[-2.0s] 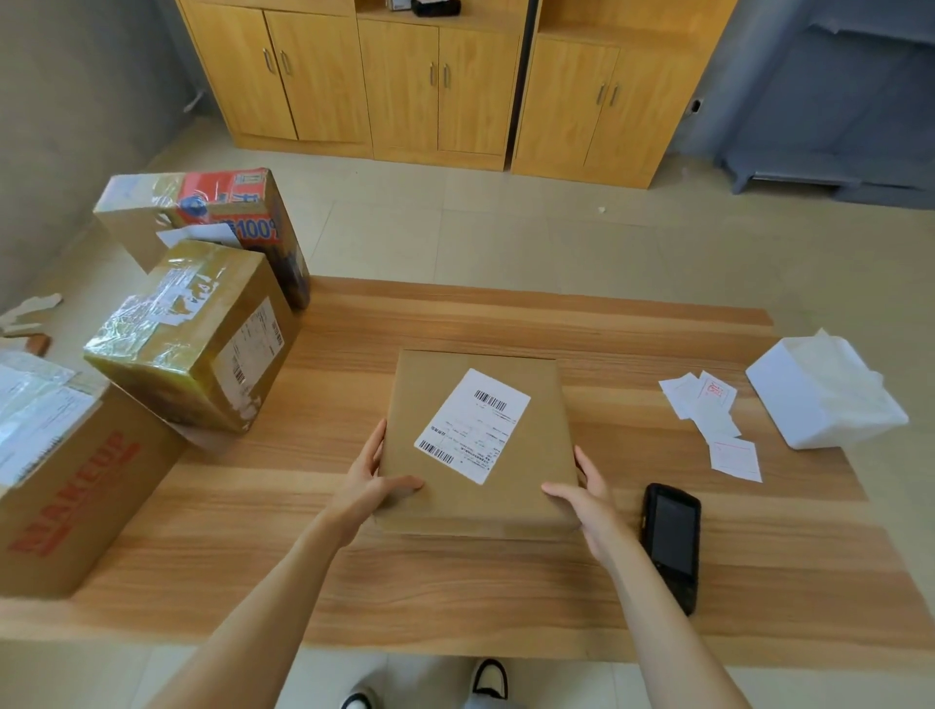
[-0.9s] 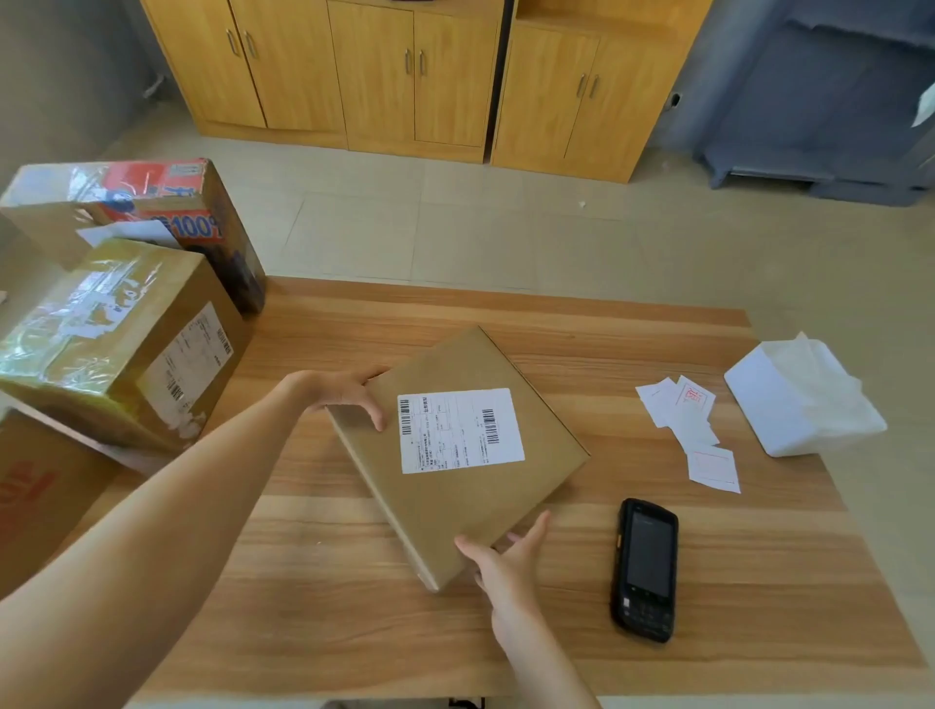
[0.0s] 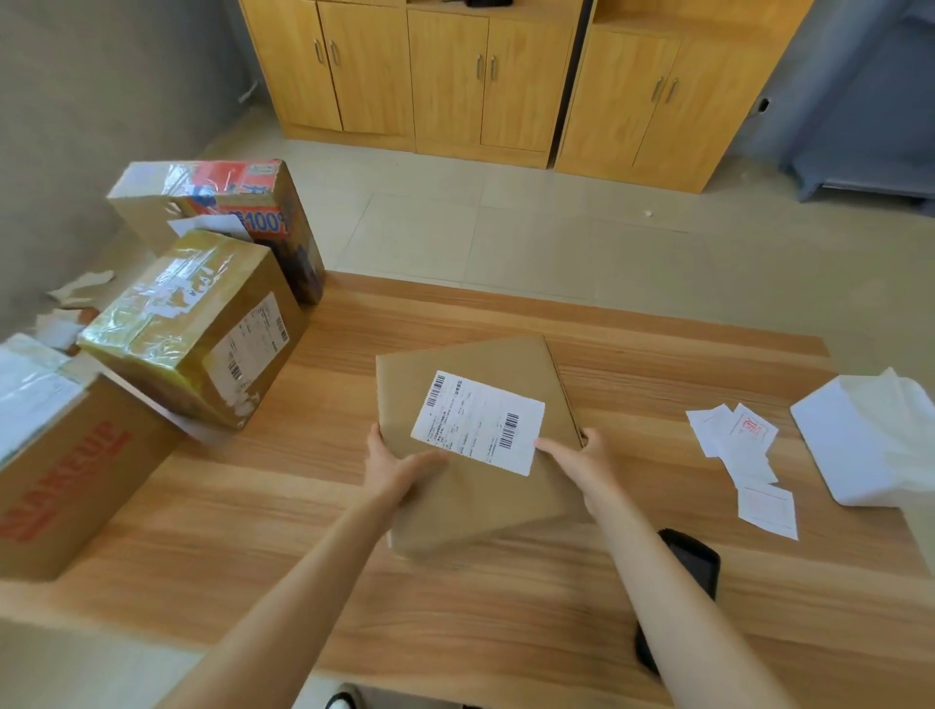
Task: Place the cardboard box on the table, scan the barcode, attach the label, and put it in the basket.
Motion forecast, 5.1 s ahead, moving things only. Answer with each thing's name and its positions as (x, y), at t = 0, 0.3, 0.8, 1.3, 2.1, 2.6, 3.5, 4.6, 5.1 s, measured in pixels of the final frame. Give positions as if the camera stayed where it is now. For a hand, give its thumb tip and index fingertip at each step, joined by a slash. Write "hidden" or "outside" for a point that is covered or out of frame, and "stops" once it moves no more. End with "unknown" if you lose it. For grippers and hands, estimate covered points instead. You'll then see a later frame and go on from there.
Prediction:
flat brown cardboard box with shipping label: (479, 441) (479, 439) (476, 442) (467, 436) (493, 428) stops
black handheld barcode scanner: (687, 582) (687, 582) (687, 582) (687, 582) (687, 582) (704, 630) (630, 577) (461, 561) (660, 558)
left hand: (454, 458)/(391, 423) (457, 410)/(420, 373) (434, 447)/(340, 446) (458, 448)/(369, 429) (464, 429)/(409, 388) (485, 495)/(402, 422) (482, 502)/(402, 425) (459, 496)/(403, 451) (450, 505)/(386, 456)
right hand: (533, 443)/(581, 428) (510, 475)/(548, 483) (533, 406)/(598, 374) (516, 421)/(568, 388) (539, 472)/(597, 447) (637, 584)/(711, 557) (602, 549)/(587, 530) (435, 572)/(467, 539) (619, 558)/(680, 550)

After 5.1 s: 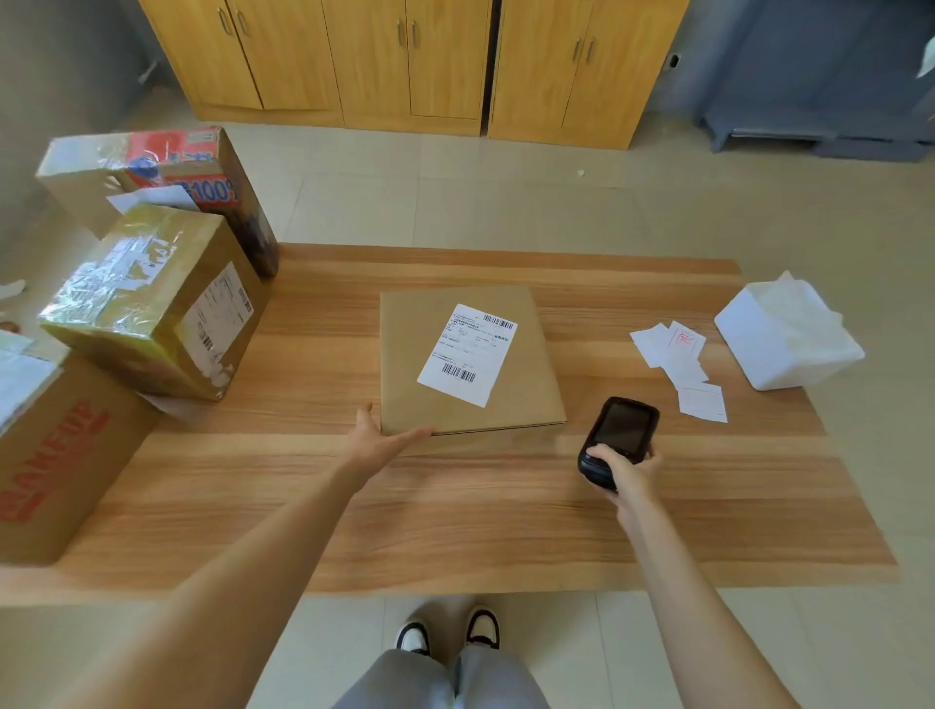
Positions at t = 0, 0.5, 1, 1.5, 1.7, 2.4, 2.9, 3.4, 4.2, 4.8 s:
black handheld barcode scanner: (618, 441) (596, 461) (601, 469) stops
white sticker with red characters: (685, 339) (685, 339) (685, 339) (685, 339) (685, 339) (685, 339) (685, 339) (682, 343) (725, 316) (684, 329)
left hand: (436, 429)/(369, 403) (438, 432)/(385, 400) (439, 390)/(384, 351) (538, 387)/(511, 342) (584, 384)/(555, 340) (697, 388)/(660, 362) (674, 359)/(636, 348) (652, 360)/(624, 352) (728, 296)/(717, 268) (683, 290)/(672, 293)
right hand: (586, 449)/(634, 438) (565, 484)/(617, 458) (577, 485)/(632, 455) (670, 415)/(698, 389) (706, 417)/(731, 390) (735, 400)/(740, 378) (700, 346)/(705, 332) (699, 347)/(700, 337) (736, 285)/(727, 280) (686, 289)/(679, 297)

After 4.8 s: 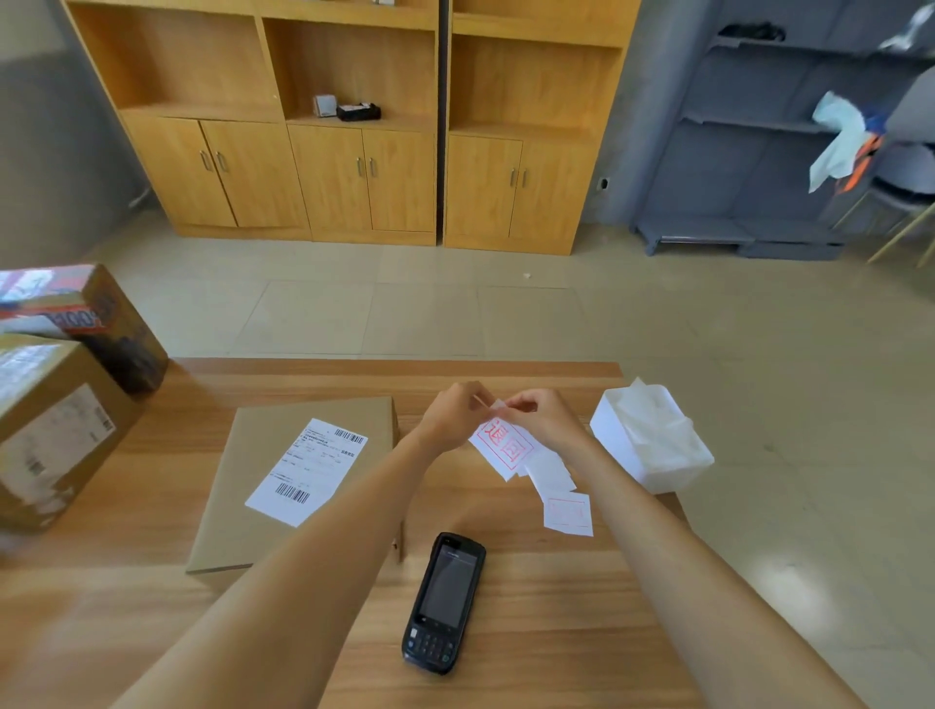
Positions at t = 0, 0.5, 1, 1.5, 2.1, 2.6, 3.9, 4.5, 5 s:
white sticker with red characters: (503, 443) (505, 441) (501, 438) (494, 434) (503, 417) (496, 405) (495, 394) (505, 379) (507, 374)
left hand: (495, 405)/(490, 407) (492, 394)/(500, 398) (494, 393)/(498, 399) (489, 394)/(493, 398) (496, 385)/(501, 388) (495, 383)/(499, 387) (495, 369)/(497, 373) (496, 358)/(498, 359) (492, 347)/(495, 349)
right hand: (495, 404)/(498, 411) (502, 404)/(501, 416) (501, 401)/(497, 412) (505, 396)/(494, 401) (516, 399)/(500, 389) (502, 387)/(504, 388) (513, 386)/(519, 392) (519, 398)/(524, 399) (525, 396)/(527, 399)

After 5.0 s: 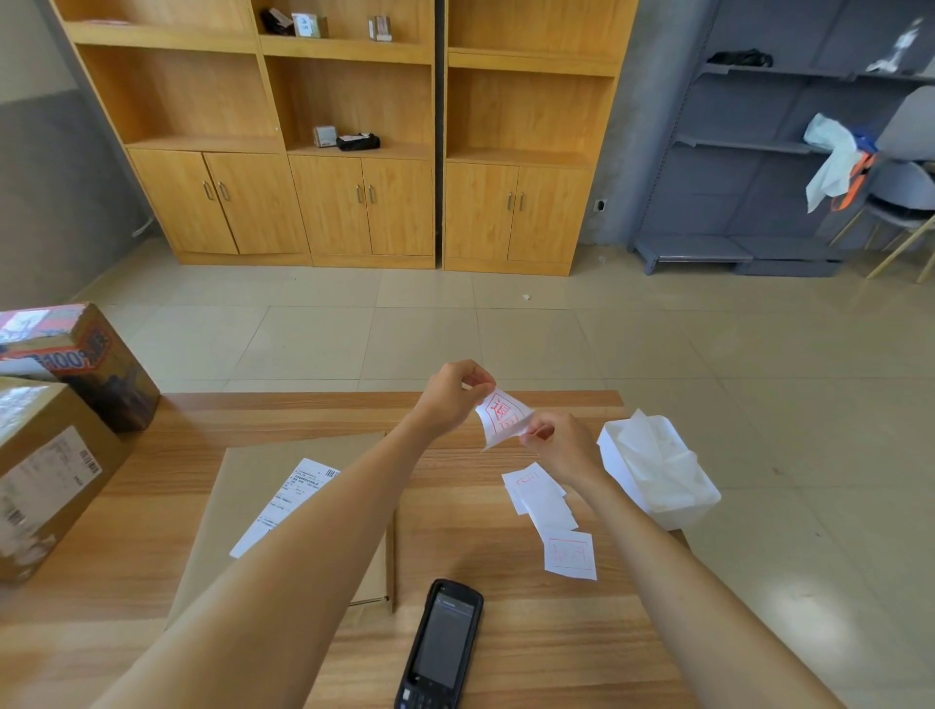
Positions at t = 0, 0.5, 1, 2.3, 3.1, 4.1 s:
white sticker with red characters: (503, 414) (503, 412) (499, 402) (490, 342) (495, 431) (419, 496)
white sticker backing paper: hidden hidden (497, 425) (513, 433) (537, 500) (556, 529)
left hand: (486, 386)/(490, 388) (489, 379)/(490, 383) (487, 367)/(488, 369) (458, 318)/(461, 323) (468, 412)/(468, 413) (379, 494)/(383, 484)
right hand: (522, 436)/(524, 438) (524, 435)/(527, 436) (522, 434)/(526, 437) (540, 449)/(540, 451) (588, 492)/(578, 499) (446, 490)/(447, 484)

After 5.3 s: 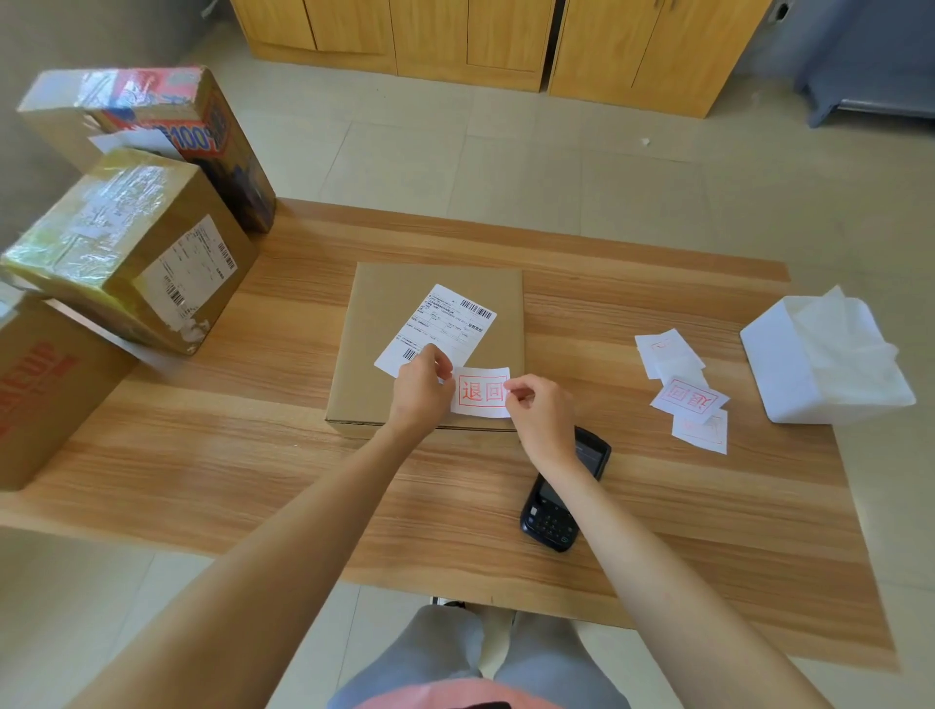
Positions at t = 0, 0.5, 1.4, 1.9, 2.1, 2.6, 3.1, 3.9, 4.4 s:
flat brown cardboard box with shipping label: (431, 345) (431, 345) (431, 345) (431, 345) (431, 345) (434, 346) (435, 345) (337, 361) (89, 561)
white sticker with red characters: (482, 392) (481, 394) (488, 382) (480, 393) (480, 393) (480, 393) (480, 393) (433, 378) (240, 516)
left hand: (443, 375)/(444, 368) (444, 373)/(454, 368) (480, 428)/(466, 375) (470, 427)/(428, 380) (466, 420)/(423, 377) (381, 353)/(349, 367) (379, 348)/(361, 365) (248, 401)/(248, 423) outside
right hand: (512, 394)/(501, 385) (508, 389)/(503, 381) (468, 418)/(481, 379) (489, 411)/(512, 384) (488, 407)/(513, 366) (491, 360)/(515, 371) (491, 354)/(507, 364) (415, 321)/(425, 321) (177, 462)/(239, 400)

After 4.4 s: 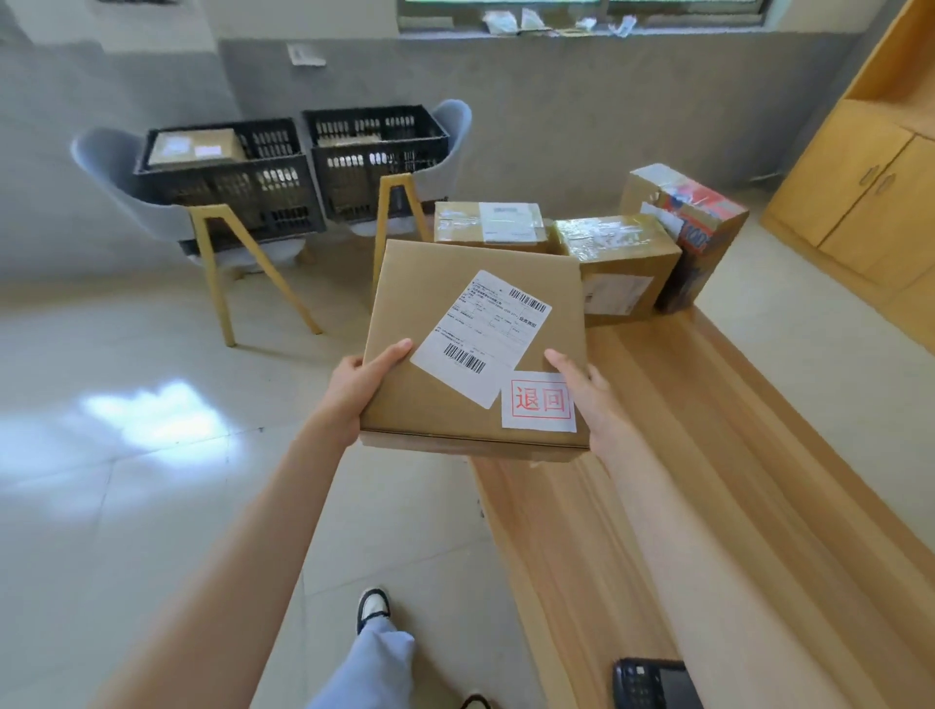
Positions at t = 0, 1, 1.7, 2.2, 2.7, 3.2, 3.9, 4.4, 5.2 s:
flat brown cardboard box with shipping label: (478, 348) (248, 204) (269, 139) (276, 121) (278, 94) (295, 82) (338, 89) (344, 116) (345, 129)
white sticker with red characters: (539, 401) (292, 223) (307, 149) (309, 130) (299, 100) (313, 86) (360, 93) (366, 125) (367, 139)
left hand: (409, 339)/(389, 358) (178, 203)/(175, 237) (217, 132)/(206, 169) (231, 116)/(222, 147) (236, 86)/(232, 112) (258, 73)/(252, 97) (313, 81)/(306, 108) (320, 115)/(312, 133) (322, 132)/(308, 137)
right hand: (544, 352)/(576, 362) (294, 191)/(329, 209) (305, 129)/(329, 147) (307, 112)/(328, 130) (305, 89)/(328, 107) (320, 79)/(339, 96) (360, 86)/(371, 99) (366, 117)/(376, 127) (368, 134)/(378, 145)

